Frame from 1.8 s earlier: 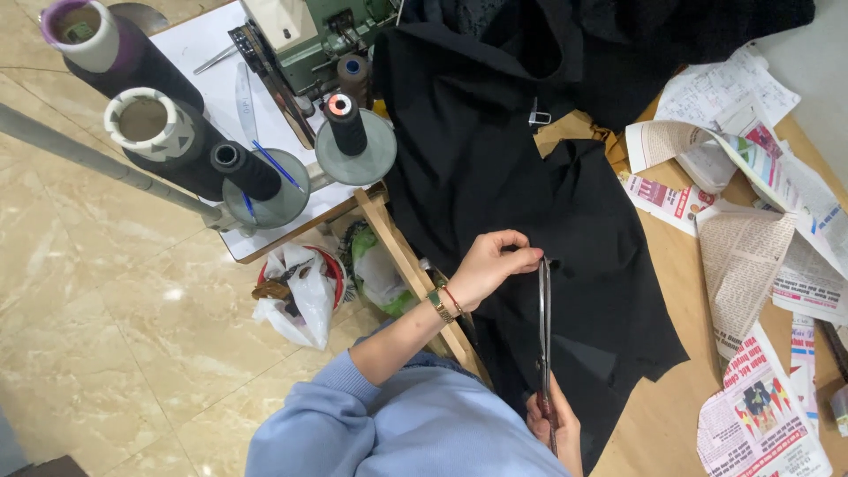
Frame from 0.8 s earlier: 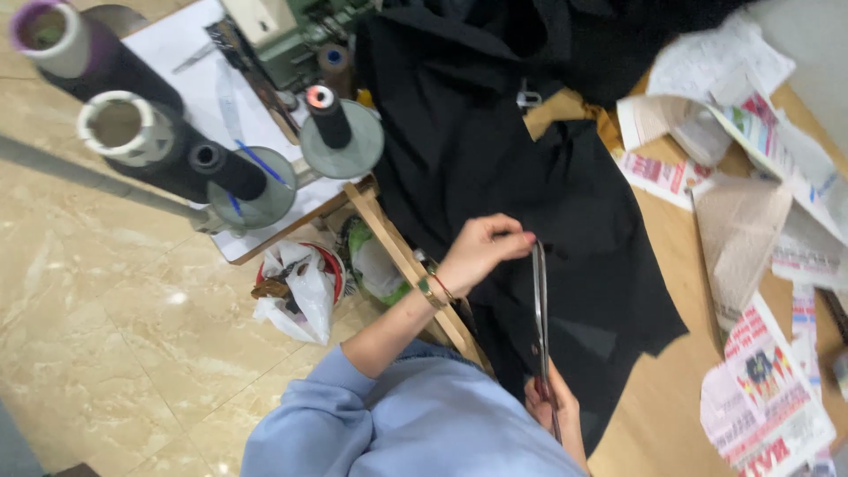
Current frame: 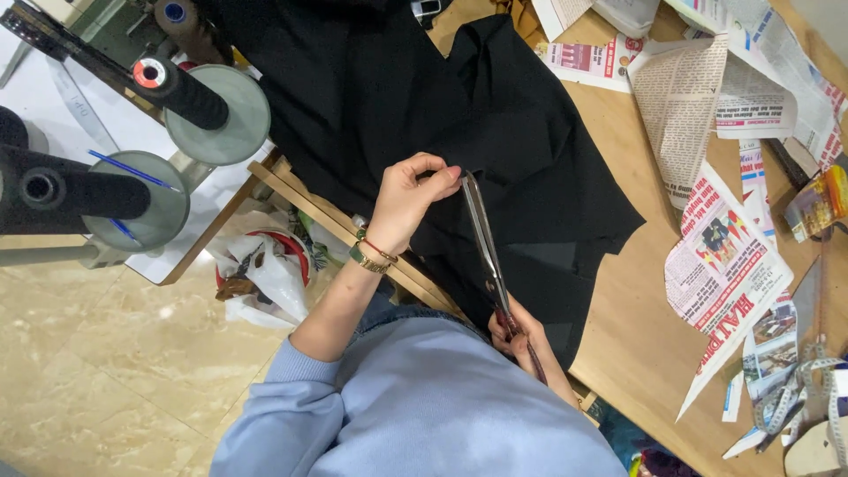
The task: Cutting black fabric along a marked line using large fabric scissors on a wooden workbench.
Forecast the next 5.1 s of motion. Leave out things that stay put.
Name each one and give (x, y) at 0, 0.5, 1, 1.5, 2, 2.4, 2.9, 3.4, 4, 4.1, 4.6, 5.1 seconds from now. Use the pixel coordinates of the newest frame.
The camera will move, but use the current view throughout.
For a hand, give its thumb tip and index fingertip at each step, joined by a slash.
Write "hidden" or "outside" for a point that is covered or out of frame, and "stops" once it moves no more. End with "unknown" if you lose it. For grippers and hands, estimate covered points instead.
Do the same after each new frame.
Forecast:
large fabric scissors: (497, 281) (496, 279) (498, 281) (498, 281) (498, 279) (497, 278) (500, 280) (498, 280) (508, 280) (513, 280) (538, 275) (611, 282)
black fabric piece: (477, 152) (475, 152) (478, 153) (479, 150) (479, 151) (477, 151) (479, 151) (480, 151) (465, 155) (465, 155) (478, 148) (500, 173)
left hand: (458, 169)/(456, 176) (459, 170)/(457, 172) (462, 171)/(459, 172) (464, 171)/(461, 172) (466, 171)/(463, 176) (467, 172)/(467, 174) (467, 173)/(465, 173) (471, 172)/(464, 183) (385, 139)/(376, 137) (368, 131)/(366, 116) (458, 121)/(467, 117) (566, 151)/(578, 157)
right hand: (521, 337)/(491, 281) (498, 322)/(493, 280) (501, 328)/(498, 283) (499, 325)/(497, 282) (504, 325)/(495, 281) (520, 329)/(486, 283) (516, 330)/(483, 287) (506, 325)/(479, 313) (515, 330)/(484, 310) (519, 329)/(488, 308) (519, 331)/(549, 274) (575, 322)/(635, 276)

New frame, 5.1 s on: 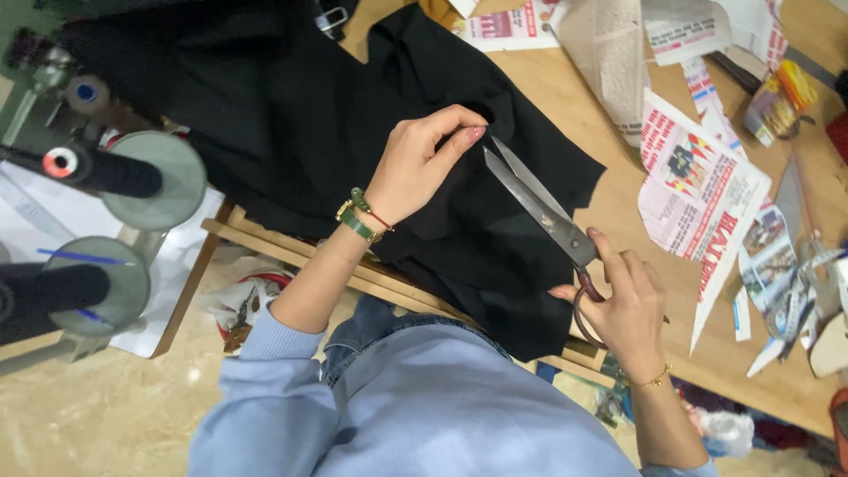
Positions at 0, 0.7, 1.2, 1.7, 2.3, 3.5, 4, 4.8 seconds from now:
large fabric scissors: (572, 241) (608, 250) (615, 248) (627, 254) (614, 267) (610, 272) (605, 274) (553, 290)
black fabric piece: (431, 166) (469, 168) (469, 169) (469, 173) (468, 177) (469, 181) (461, 170) (462, 166)
left hand: (477, 130)/(491, 132) (543, 129)/(542, 136) (536, 136)/(550, 130) (548, 131)/(553, 137) (563, 148)/(570, 154) (560, 155)/(563, 156) (449, 156)/(447, 149) (488, 175)/(497, 182)
right hand: (549, 289)/(592, 230) (585, 296)/(630, 244) (596, 294)/(637, 245) (608, 306)/(642, 247) (622, 294)/(596, 270) (626, 311)/(596, 270) (621, 324)/(598, 268) (580, 341)/(539, 294)

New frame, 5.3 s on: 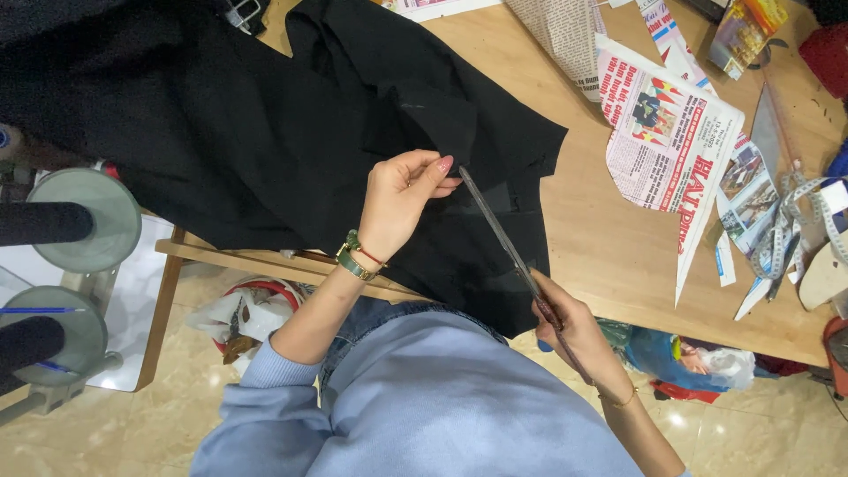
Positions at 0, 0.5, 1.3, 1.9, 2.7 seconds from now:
large fabric scissors: (523, 272) (528, 272) (530, 271) (529, 272) (659, 192)
black fabric piece: (411, 151) (412, 152) (412, 154) (411, 155) (381, 156)
left hand: (448, 161)/(456, 164) (458, 165)/(466, 167) (463, 170)/(469, 168) (463, 171)/(469, 172) (310, 164)/(311, 166)
right hand: (530, 325)/(526, 271) (552, 325)/(524, 269) (549, 330)/(525, 273) (549, 326)/(524, 275) (633, 216)/(670, 196)

